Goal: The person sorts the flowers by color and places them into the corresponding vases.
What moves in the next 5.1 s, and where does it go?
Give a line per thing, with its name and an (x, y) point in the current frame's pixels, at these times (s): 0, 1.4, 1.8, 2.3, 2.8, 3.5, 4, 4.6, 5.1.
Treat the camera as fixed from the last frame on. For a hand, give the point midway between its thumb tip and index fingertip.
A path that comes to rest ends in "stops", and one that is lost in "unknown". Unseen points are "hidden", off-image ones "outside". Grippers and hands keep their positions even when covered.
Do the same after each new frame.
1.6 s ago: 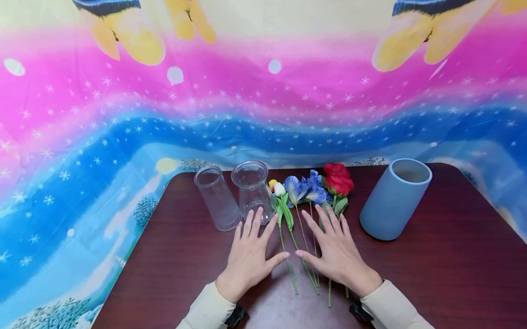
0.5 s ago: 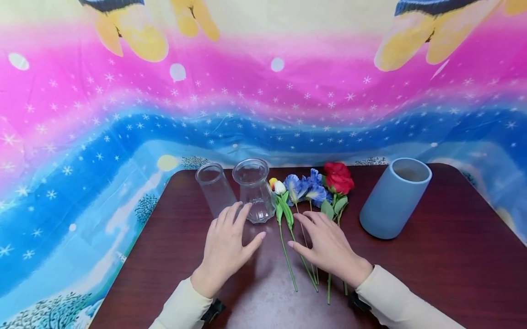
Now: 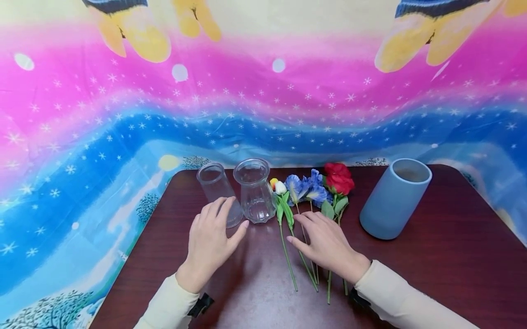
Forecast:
yellow-orange tulip: (280, 221) (280, 221) (280, 221) (280, 221) (280, 221) (280, 219) (281, 219) (283, 212) (285, 207)
left hand: (243, 211) (200, 173) (196, 167) (198, 168) (200, 173) stops
right hand: (294, 229) (279, 228) (280, 233) (280, 236) (284, 240) (286, 241) (289, 239) (291, 231) (292, 220)

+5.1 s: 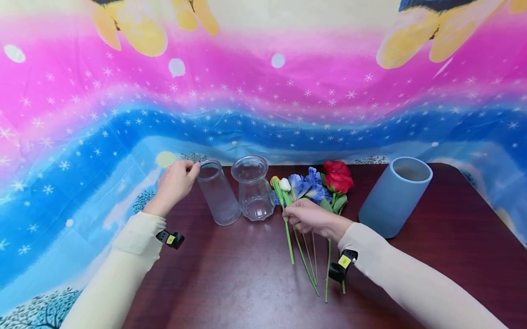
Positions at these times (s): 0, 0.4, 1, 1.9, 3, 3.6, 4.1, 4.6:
yellow-orange tulip: (283, 206) (284, 198) (285, 185) (303, 154) (290, 116) (267, 113) (246, 117) (228, 130)
right hand: (291, 218) (294, 213) (285, 213) (278, 178) (258, 139) (240, 138) (226, 148) (217, 159)

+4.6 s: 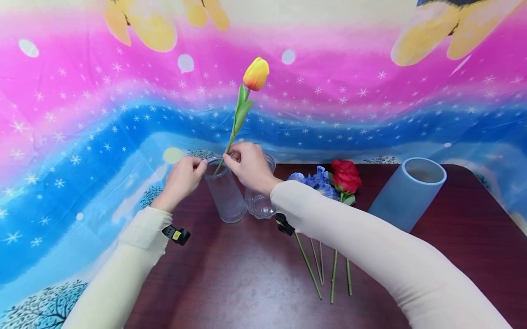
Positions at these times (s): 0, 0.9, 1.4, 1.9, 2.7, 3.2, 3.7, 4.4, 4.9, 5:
yellow-orange tulip: (236, 128) (223, 139) (224, 146) (219, 161) (224, 165) stops
right hand: (225, 157) (220, 172) (220, 173) (219, 172) (230, 164) (252, 169) (268, 181) (290, 200) (300, 224) (301, 227)

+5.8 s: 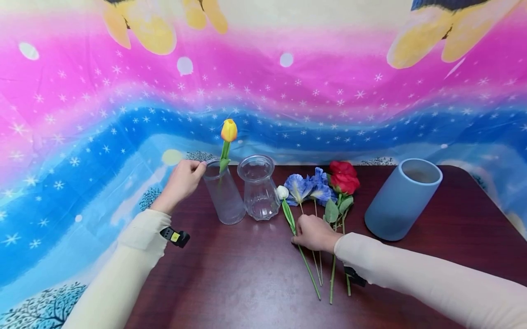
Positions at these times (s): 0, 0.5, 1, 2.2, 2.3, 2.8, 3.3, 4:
white tulip: (294, 230) (295, 231) (295, 230) (293, 203) (294, 201) (297, 194) (294, 185) (292, 172)
right hand: (301, 242) (302, 242) (305, 240) (302, 213) (302, 211) (303, 206) (301, 200) (291, 189)

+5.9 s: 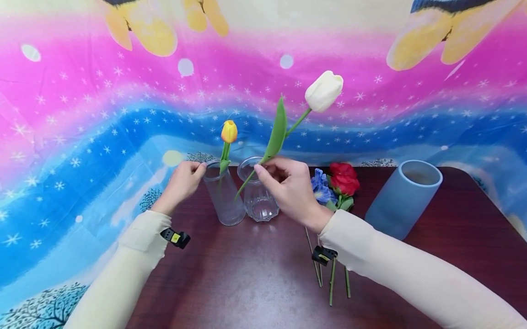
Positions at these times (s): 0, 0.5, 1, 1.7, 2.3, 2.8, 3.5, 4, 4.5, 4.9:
white tulip: (270, 154) (248, 146) (240, 137) (218, 149) (214, 154) (212, 156) (213, 161) (216, 166) stops
right hand: (258, 170) (238, 162) (229, 150) (212, 160) (211, 166) (211, 169) (214, 177) stops

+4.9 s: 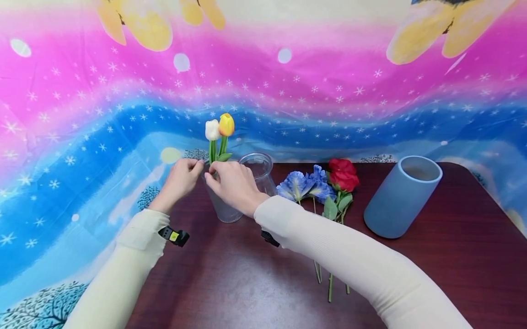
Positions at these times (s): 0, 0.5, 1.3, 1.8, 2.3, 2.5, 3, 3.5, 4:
left hand: (200, 167) (201, 167) (201, 168) (200, 168) (200, 168) (199, 169) (201, 171) (206, 179) (227, 186)
right hand: (209, 175) (211, 178) (227, 180) (239, 179) (255, 180) (261, 181) (277, 182) (293, 180) (308, 185)

